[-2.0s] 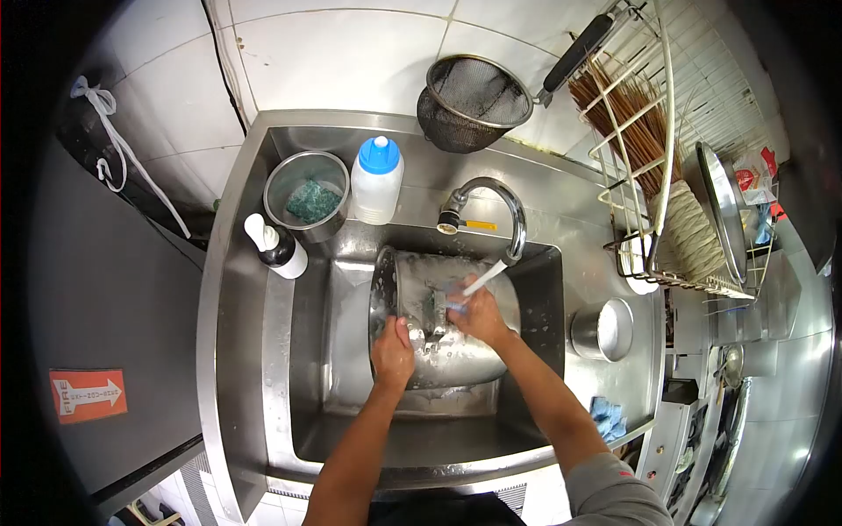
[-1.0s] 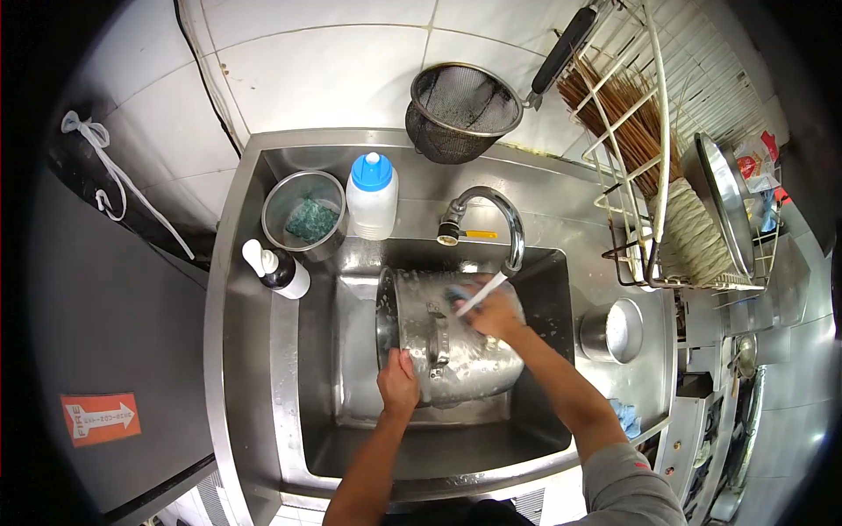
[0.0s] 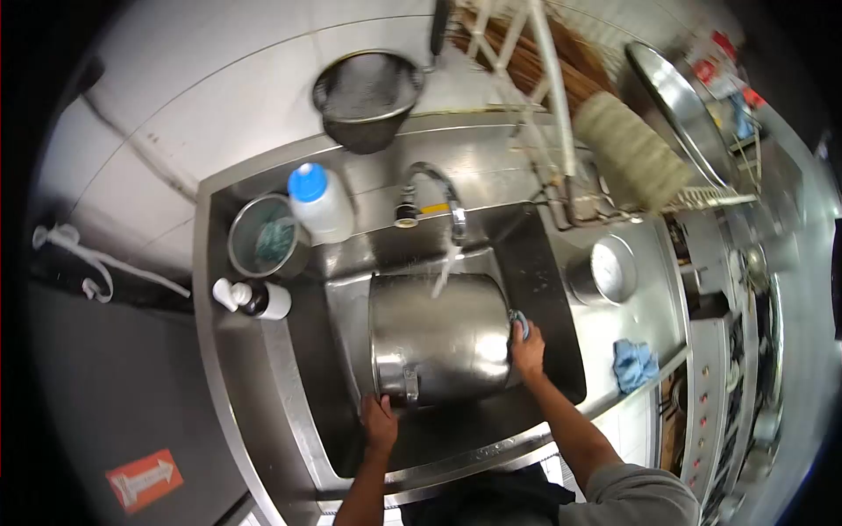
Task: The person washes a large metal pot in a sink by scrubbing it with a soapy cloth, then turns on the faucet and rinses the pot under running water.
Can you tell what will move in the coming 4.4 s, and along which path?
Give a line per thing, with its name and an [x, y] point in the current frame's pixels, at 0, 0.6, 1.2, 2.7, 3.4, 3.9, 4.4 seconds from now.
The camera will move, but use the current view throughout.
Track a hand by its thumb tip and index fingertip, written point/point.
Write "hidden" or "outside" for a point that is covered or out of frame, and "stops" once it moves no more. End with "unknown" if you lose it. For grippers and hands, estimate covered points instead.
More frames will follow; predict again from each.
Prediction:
large stainless steel pot: [439, 338] [427, 330] [423, 335] [426, 316] [435, 316] [439, 315] [445, 315]
small blue scrubbing cloth: [520, 323] [382, 314] [396, 327] [414, 347] [435, 343] [428, 347] [445, 303]
left hand: [385, 395]/[377, 393] [370, 315]/[371, 328] [366, 336]/[374, 340] [392, 294]/[392, 303] stops
right hand: [511, 325]/[520, 320] [380, 329]/[376, 308] [397, 345]/[391, 326] [419, 364]/[406, 346] [441, 352]/[441, 336] [431, 355]/[424, 340] [442, 324]/[440, 306]

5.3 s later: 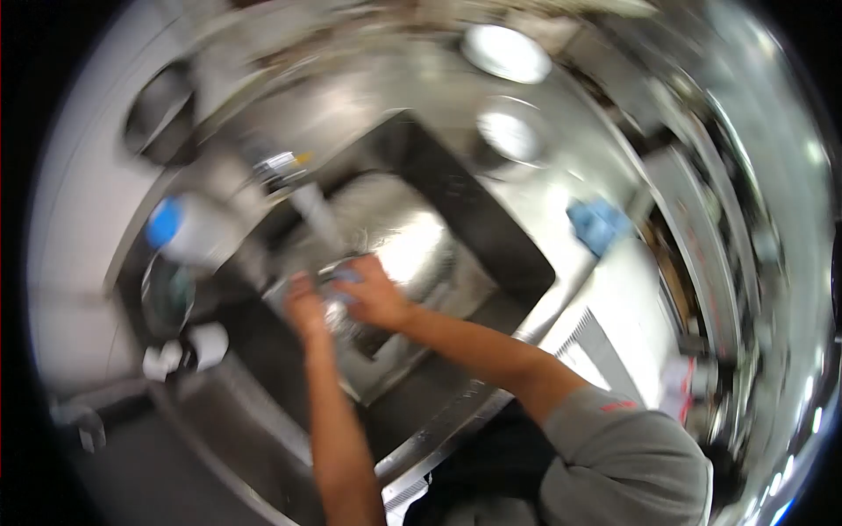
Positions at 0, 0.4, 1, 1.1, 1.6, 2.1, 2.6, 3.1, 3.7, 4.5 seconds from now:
small blue scrubbing cloth: [345, 276] [331, 267] [344, 288] [346, 283] [350, 290] [326, 277] [298, 241] [354, 256] [360, 296] [358, 264]
left hand: [301, 274]/[308, 285] [285, 269]/[297, 268] [285, 268]/[297, 272] [291, 268]/[300, 271] [299, 280]/[309, 279] [307, 285]/[315, 297] [314, 296]/[324, 301] [313, 291]/[316, 296] [303, 277]/[309, 284] [303, 281]/[310, 283]
right hand: [351, 301]/[335, 283] [326, 288]/[327, 275] [335, 305]/[335, 296] [332, 302]/[333, 292] [350, 312]/[341, 293] [320, 290]/[314, 269] [301, 263]/[298, 246] [362, 273]/[352, 254] [365, 317]/[351, 299] [369, 288]/[354, 270]

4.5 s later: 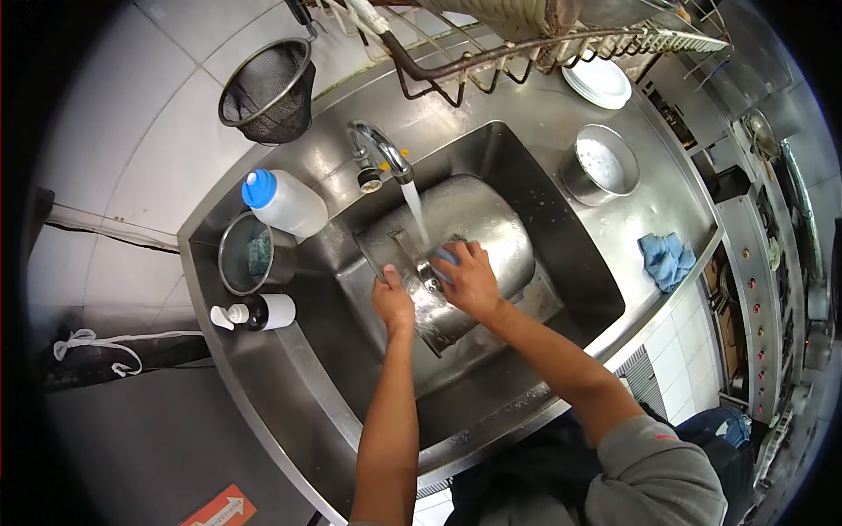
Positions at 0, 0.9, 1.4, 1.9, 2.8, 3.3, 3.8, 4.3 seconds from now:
small blue scrubbing cloth: [443, 262] [435, 297] [426, 309] [425, 307] [523, 232] [480, 286] [541, 249] [489, 207]
left hand: [388, 268]/[392, 271] [387, 268]/[395, 272] [380, 266]/[395, 264] [382, 271]/[394, 269] [401, 287]/[396, 284] [409, 294]/[403, 291] [437, 324]/[428, 322] [383, 311]/[387, 314]
right hand: [450, 285]/[439, 266] [444, 314]/[430, 293] [442, 327]/[423, 314] [446, 330]/[424, 316] [507, 252]/[514, 231] [488, 294]/[488, 264] [528, 250]/[541, 242] [474, 238]/[479, 211]

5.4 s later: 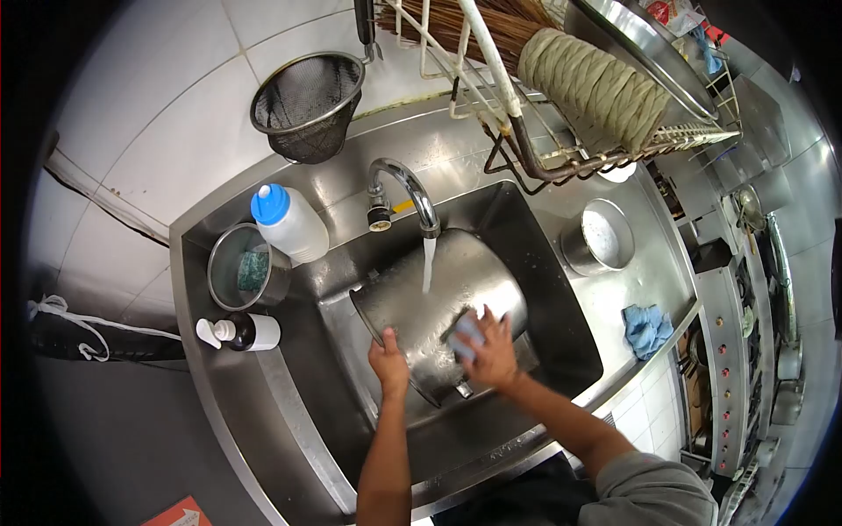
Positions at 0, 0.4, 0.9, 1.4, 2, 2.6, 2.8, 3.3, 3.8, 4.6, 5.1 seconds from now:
large stainless steel pot: [438, 313] [455, 316] [443, 321] [442, 331] [431, 313] [423, 311] [425, 312] [422, 315] [420, 325] [422, 323] [427, 328]
small blue scrubbing cloth: [464, 335] [456, 337] [441, 334] [508, 309] [452, 282] [492, 324] [500, 269] [440, 254] [476, 327] [459, 259] [452, 251]
left hand: [386, 328]/[392, 328] [401, 356]/[397, 353] [382, 326]/[382, 327] [391, 342]/[385, 336] [375, 342]/[375, 344] [389, 370]/[379, 367] [389, 376]/[379, 372] [402, 391]/[391, 385] [366, 353]/[367, 362] [392, 383]/[387, 386] [391, 362]/[391, 368]
right hand: [467, 345]/[460, 321] [461, 356]/[453, 334] [438, 355]/[440, 333] [482, 331]/[498, 308] [454, 292]/[459, 271] [480, 331]/[490, 310] [492, 284]/[502, 270] [432, 275]/[438, 256] [467, 345]/[476, 321] [450, 279]/[455, 258] [426, 280]/[429, 262]

